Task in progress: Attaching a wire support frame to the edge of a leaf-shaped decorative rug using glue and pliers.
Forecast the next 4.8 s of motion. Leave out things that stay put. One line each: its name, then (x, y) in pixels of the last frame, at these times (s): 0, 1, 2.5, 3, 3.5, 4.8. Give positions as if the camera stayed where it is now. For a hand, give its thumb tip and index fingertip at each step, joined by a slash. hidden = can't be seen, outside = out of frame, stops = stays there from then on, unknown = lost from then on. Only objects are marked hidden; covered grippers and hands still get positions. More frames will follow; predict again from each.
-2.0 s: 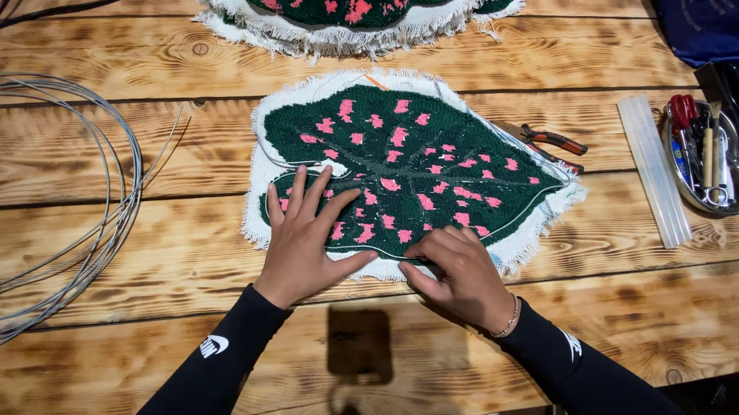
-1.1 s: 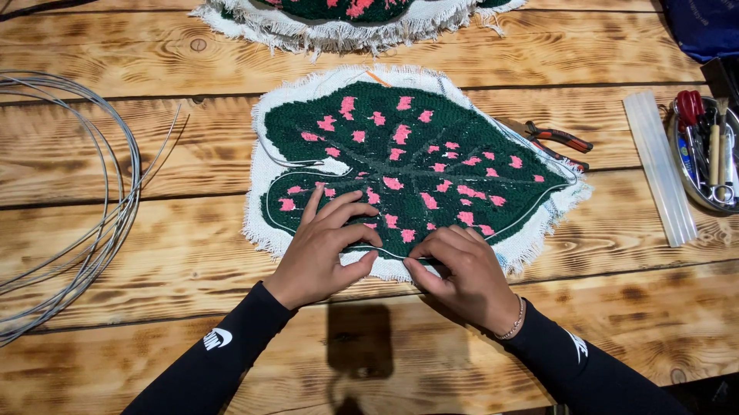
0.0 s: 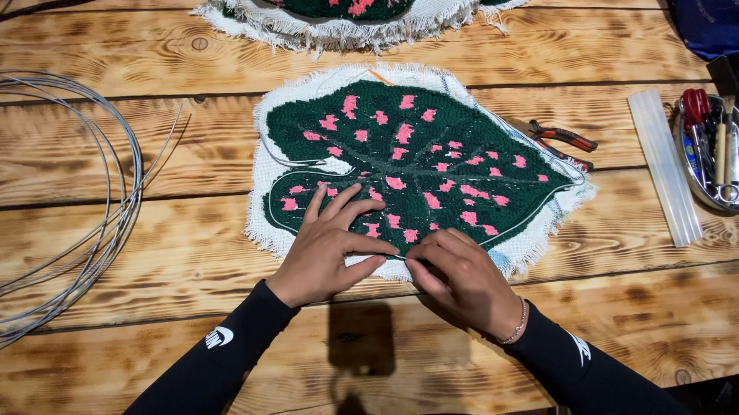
left hand: (382, 266)/(392, 256) (383, 268)/(391, 260) (389, 273)/(384, 249) (404, 270)/(392, 255) (409, 273)/(401, 265) (372, 247)/(371, 225)
right hand: (409, 267)/(413, 258) (415, 262)/(430, 258) (437, 274)/(433, 259) (438, 269)/(437, 257) (438, 277)/(442, 268) (437, 276)/(440, 264)

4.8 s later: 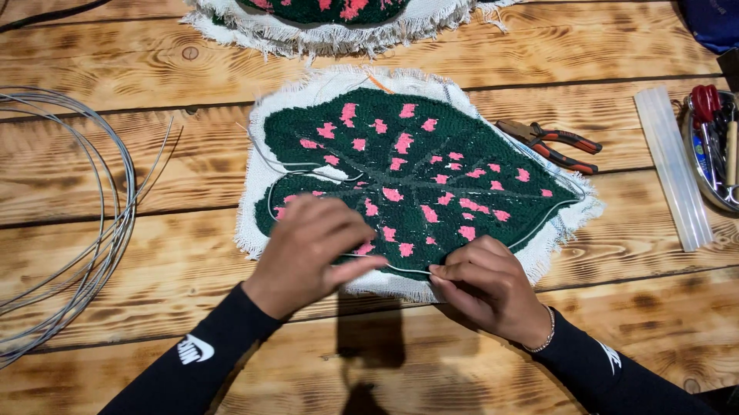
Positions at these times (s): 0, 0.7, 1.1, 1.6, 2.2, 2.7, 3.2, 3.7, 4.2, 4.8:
left hand: (368, 256)/(367, 234) (271, 202)/(273, 183) (273, 206)/(276, 191) (344, 234)/(290, 184) (379, 271)/(303, 179) (371, 260)/(302, 179) (401, 269)/(313, 177) (408, 265)/(312, 179) stops
right hand: (435, 285)/(438, 272) (433, 276)/(435, 267) (432, 281)/(435, 272) (431, 286)/(431, 276) (434, 293)/(428, 273) (439, 284)/(434, 271) (438, 290)/(430, 277) (500, 262)/(501, 252) (517, 257)/(525, 240) (535, 251)/(543, 224)

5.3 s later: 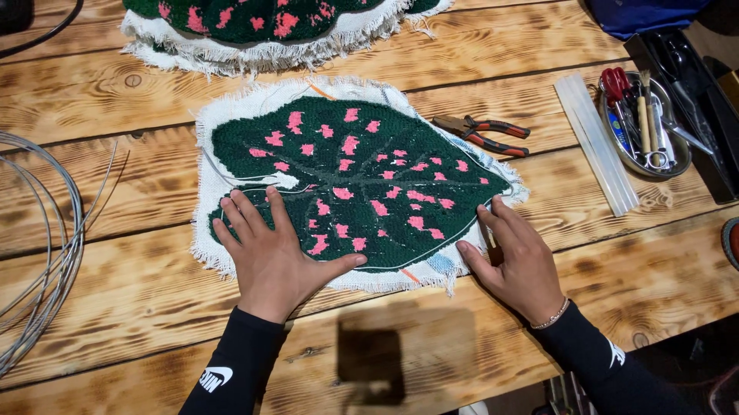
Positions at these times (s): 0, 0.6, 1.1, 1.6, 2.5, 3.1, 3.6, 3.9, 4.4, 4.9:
left hand: (361, 262)/(262, 189) (362, 262)/(262, 189) (356, 259)/(258, 190) (347, 252)/(254, 191) (338, 251)/(294, 188) (346, 271)/(293, 187) (346, 270)/(293, 187) (347, 270)/(294, 188) (343, 268)/(294, 186) (355, 260)/(300, 186)
right hand: (462, 245)/(482, 207) (461, 249)/(481, 208) (453, 251)/(476, 212) (452, 250)/(472, 211) (449, 259)/(464, 215) (451, 258)/(463, 215) (450, 260)/(464, 218) (446, 263)/(464, 219) stops

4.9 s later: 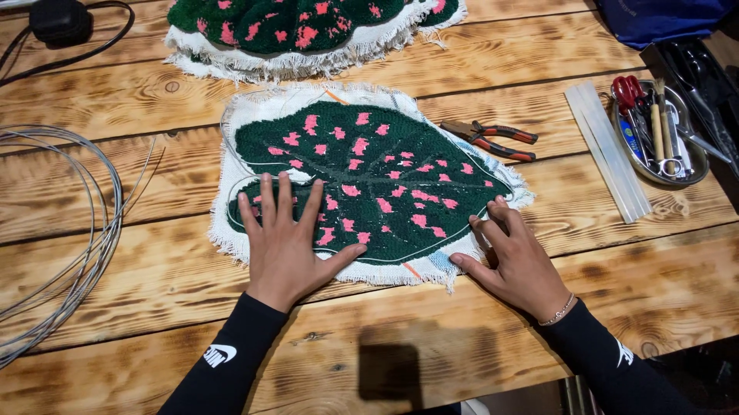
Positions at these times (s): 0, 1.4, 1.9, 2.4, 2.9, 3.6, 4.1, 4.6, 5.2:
leaf-shaped wire frame: (367, 261) (399, 265) stops
left hand: (364, 251)/(317, 181) (499, 215)/(487, 205) (492, 218)/(489, 211) (491, 216)/(489, 210) (495, 211)/(497, 200) (506, 220)/(499, 177) (497, 206)/(497, 197) stops
right hand: (453, 262)/(474, 220) (516, 207)/(518, 195) (533, 221)/(505, 197) (533, 208)/(514, 188) (520, 203)/(513, 173) (518, 209)/(508, 180) (517, 204)/(508, 178) (516, 201)/(511, 178) (516, 191)/(509, 177)

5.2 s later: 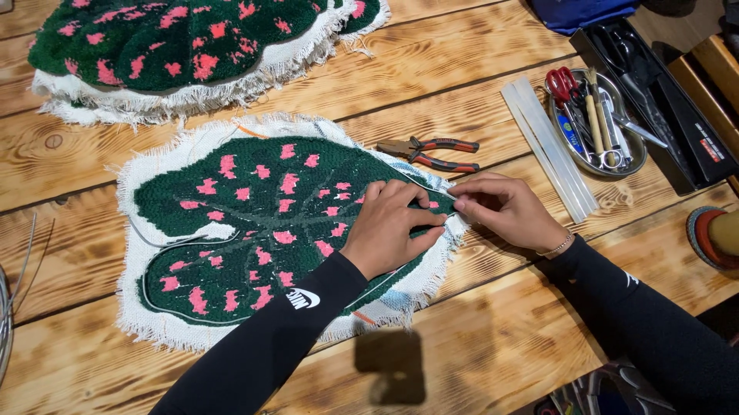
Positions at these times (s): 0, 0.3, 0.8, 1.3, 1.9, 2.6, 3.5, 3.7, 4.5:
pliers with red and black handles: (427, 152) (426, 154) (508, 192) (486, 214) stops
left hand: (441, 232)/(440, 225) (442, 232)/(439, 221) (438, 231)/(437, 221) (436, 231)/(434, 223) (436, 229)/(433, 222) (399, 171)/(388, 142) (380, 161)/(383, 161) (379, 158)/(384, 158) (416, 173)/(424, 176)
right hand: (460, 209)/(451, 194) (438, 176)/(437, 134) (534, 202)/(519, 196) (495, 253)/(521, 208) (502, 239)/(519, 214) (498, 244)/(518, 215) (505, 236)/(516, 206) stops

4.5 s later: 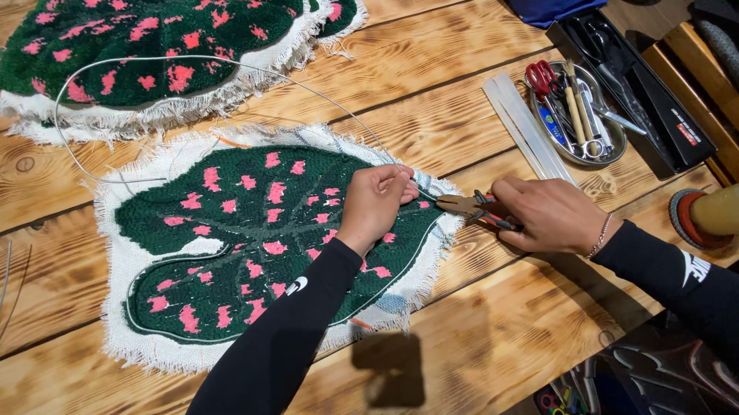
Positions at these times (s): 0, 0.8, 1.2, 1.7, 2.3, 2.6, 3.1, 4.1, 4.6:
pliers with red and black handles: (482, 211) (492, 208) (488, 214) (488, 216) (488, 204) (492, 198) (503, 184) stops
left hand: (406, 174)/(415, 176) (404, 167)/(405, 174) (406, 167)/(408, 178) (415, 165)/(413, 167) (411, 165)/(415, 161) (415, 173)/(423, 174) (428, 192)/(435, 207) (440, 240)/(423, 184) (427, 245)/(414, 189)
right hand: (500, 232)/(510, 199) (521, 223)/(524, 202) (511, 227)/(518, 191) (499, 235)/(502, 202) (489, 214)/(517, 198) (444, 230)/(449, 197) (442, 232)/(452, 211) (452, 220)/(450, 201) (451, 223)/(440, 205)

